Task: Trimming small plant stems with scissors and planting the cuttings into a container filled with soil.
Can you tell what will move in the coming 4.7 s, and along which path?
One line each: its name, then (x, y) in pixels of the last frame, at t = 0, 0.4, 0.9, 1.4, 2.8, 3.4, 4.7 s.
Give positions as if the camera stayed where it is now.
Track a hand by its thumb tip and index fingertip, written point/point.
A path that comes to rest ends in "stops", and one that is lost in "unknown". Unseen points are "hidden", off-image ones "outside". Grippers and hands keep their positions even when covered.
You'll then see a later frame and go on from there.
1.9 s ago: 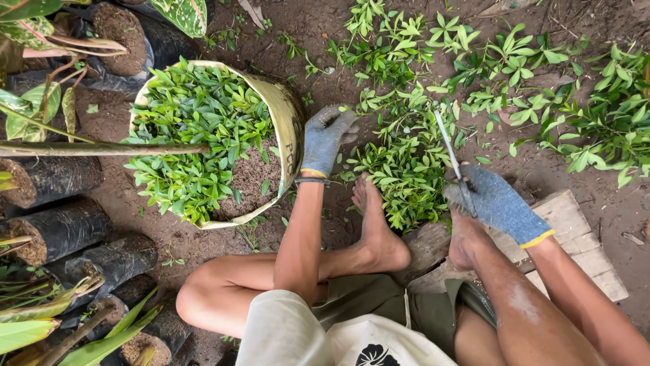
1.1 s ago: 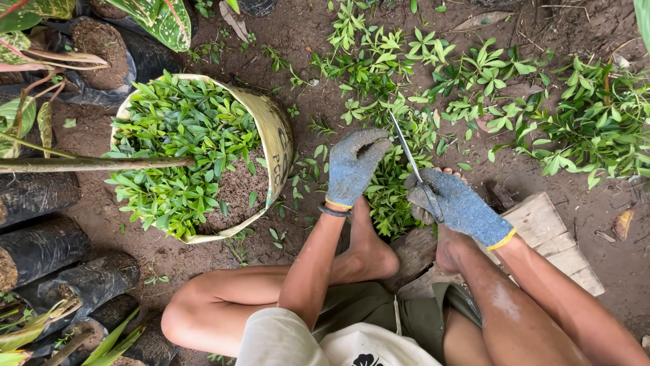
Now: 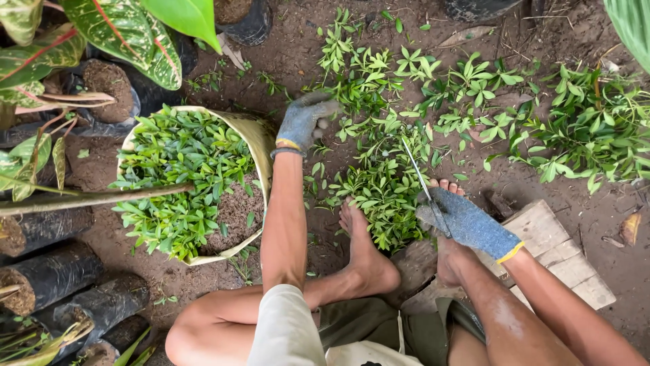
metal scissors: (424, 185) (416, 186) (427, 183) (430, 179) (413, 168) (469, 154) (481, 146)
left hand: (336, 104)/(331, 94) (350, 131)/(351, 117) (325, 110)/(299, 78) (326, 89)/(323, 89) (384, 154)/(385, 146) (331, 157)/(336, 157) (348, 165)/(353, 158)
right hand: (441, 236)/(438, 192) (420, 217)/(414, 199) (424, 214)/(423, 203) (427, 212)/(429, 203) (414, 199)/(407, 191) (465, 177)/(475, 167) (476, 185)/(476, 174)

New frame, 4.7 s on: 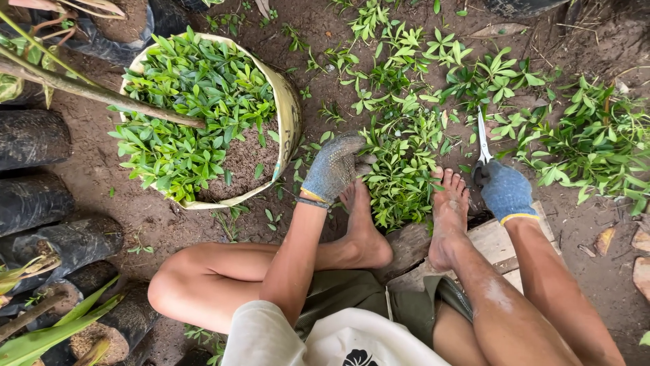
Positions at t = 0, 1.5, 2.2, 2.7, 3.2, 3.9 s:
metal scissors: (483, 150) (325, 148) stops
small green leafy cutting: hidden hidden hidden hidden (310, 129) (210, 148)
left hand: (355, 146)/(361, 139) (168, 161)/(132, 141) (124, 197)/(103, 194) (290, 183)/(293, 173) (333, 150)/(317, 136) (202, 163)/(179, 154)
right hand: (467, 188)/(469, 177) (163, 156)/(135, 140) (179, 175)/(143, 165) (174, 171)/(146, 160) (308, 137)/(304, 127) (221, 153)/(200, 134)

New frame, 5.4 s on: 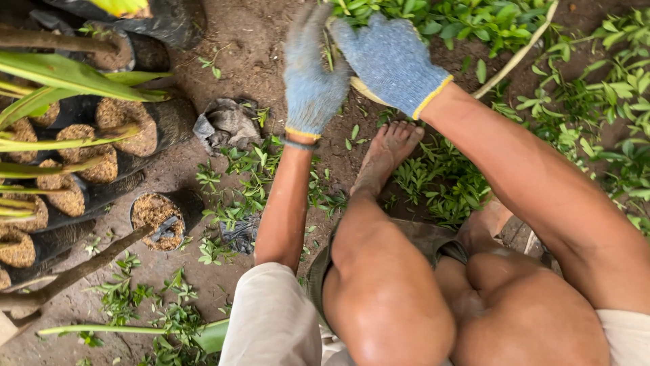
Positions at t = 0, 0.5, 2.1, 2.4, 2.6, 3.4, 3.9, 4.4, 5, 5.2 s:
long green leafy sprig: hidden hidden hidden hidden hidden hidden (463, 145) (485, 99) (490, 60) (502, 38)
left hand: (348, 58)/(330, 10) (394, 133)/(391, 127) (426, 57)/(427, 31) (426, 57)/(428, 29) (426, 59)/(428, 30) (474, 119)/(487, 105) (487, 121)/(490, 92) (466, 97)/(473, 77) (457, 79)/(460, 79) (449, 84)/(453, 77)
right hand: (356, 73)/(348, 25) (468, 138)/(473, 130) (447, 25)/(454, 19) unknown

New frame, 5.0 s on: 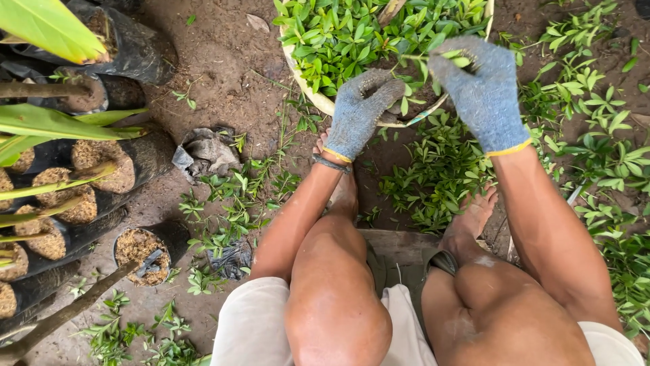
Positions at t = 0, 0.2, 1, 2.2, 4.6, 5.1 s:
long green leafy sprig: (422, 69) (429, 48) hidden hidden hidden hidden
left hand: (395, 90)/(399, 90) (389, 96)/(392, 89) (390, 101)/(395, 98) (385, 88)/(395, 82) (392, 86)/(381, 53) (391, 86)/(378, 54)
right hand: (434, 65)/(434, 52) (439, 45)/(435, 38) (390, 48)/(388, 36) (406, 97)/(407, 70) (395, 71)/(397, 41) unknown

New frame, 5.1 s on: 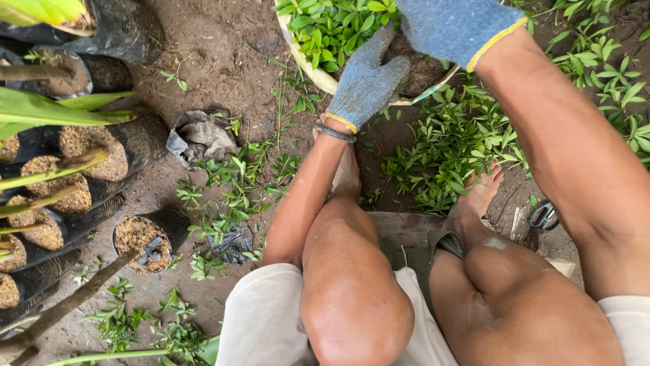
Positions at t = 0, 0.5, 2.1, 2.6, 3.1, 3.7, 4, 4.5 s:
left hand: (404, 64)/(390, 27) (402, 65)/(390, 32) (415, 57)/(412, 8) (416, 59)/(411, 14) (416, 55)/(410, 12) (417, 61)/(419, 10) (419, 51)/(420, 5) (456, 55)/(462, 22)

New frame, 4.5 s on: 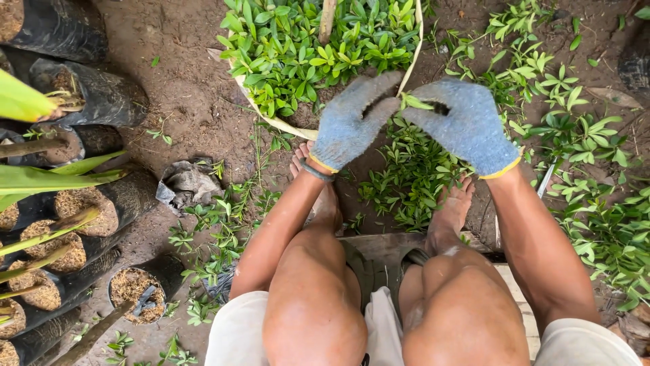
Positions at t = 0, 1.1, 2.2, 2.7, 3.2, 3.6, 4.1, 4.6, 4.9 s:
small pale green cutting: (414, 103) (386, 69) (383, 57) (372, 58) hidden hidden hidden hidden hidden
small light green cutting: hidden hidden hidden hidden hidden hidden hidden (446, 107) (437, 75)
left hand: (384, 94)/(386, 67) (368, 93)/(366, 64) (371, 93)/(366, 64) (364, 90)/(360, 59) (359, 95)/(360, 68) (361, 87)/(357, 64) (378, 93)/(378, 78) (380, 92)/(378, 74) (388, 107)/(389, 79)
right hand: (410, 111)/(417, 99) (384, 68)/(389, 61) (387, 74)/(392, 63) (377, 64)/(382, 56) (379, 77)/(387, 73) (382, 71)/(392, 31) (439, 127)/(439, 119) (443, 120)/(446, 100) (438, 88)/(437, 71)

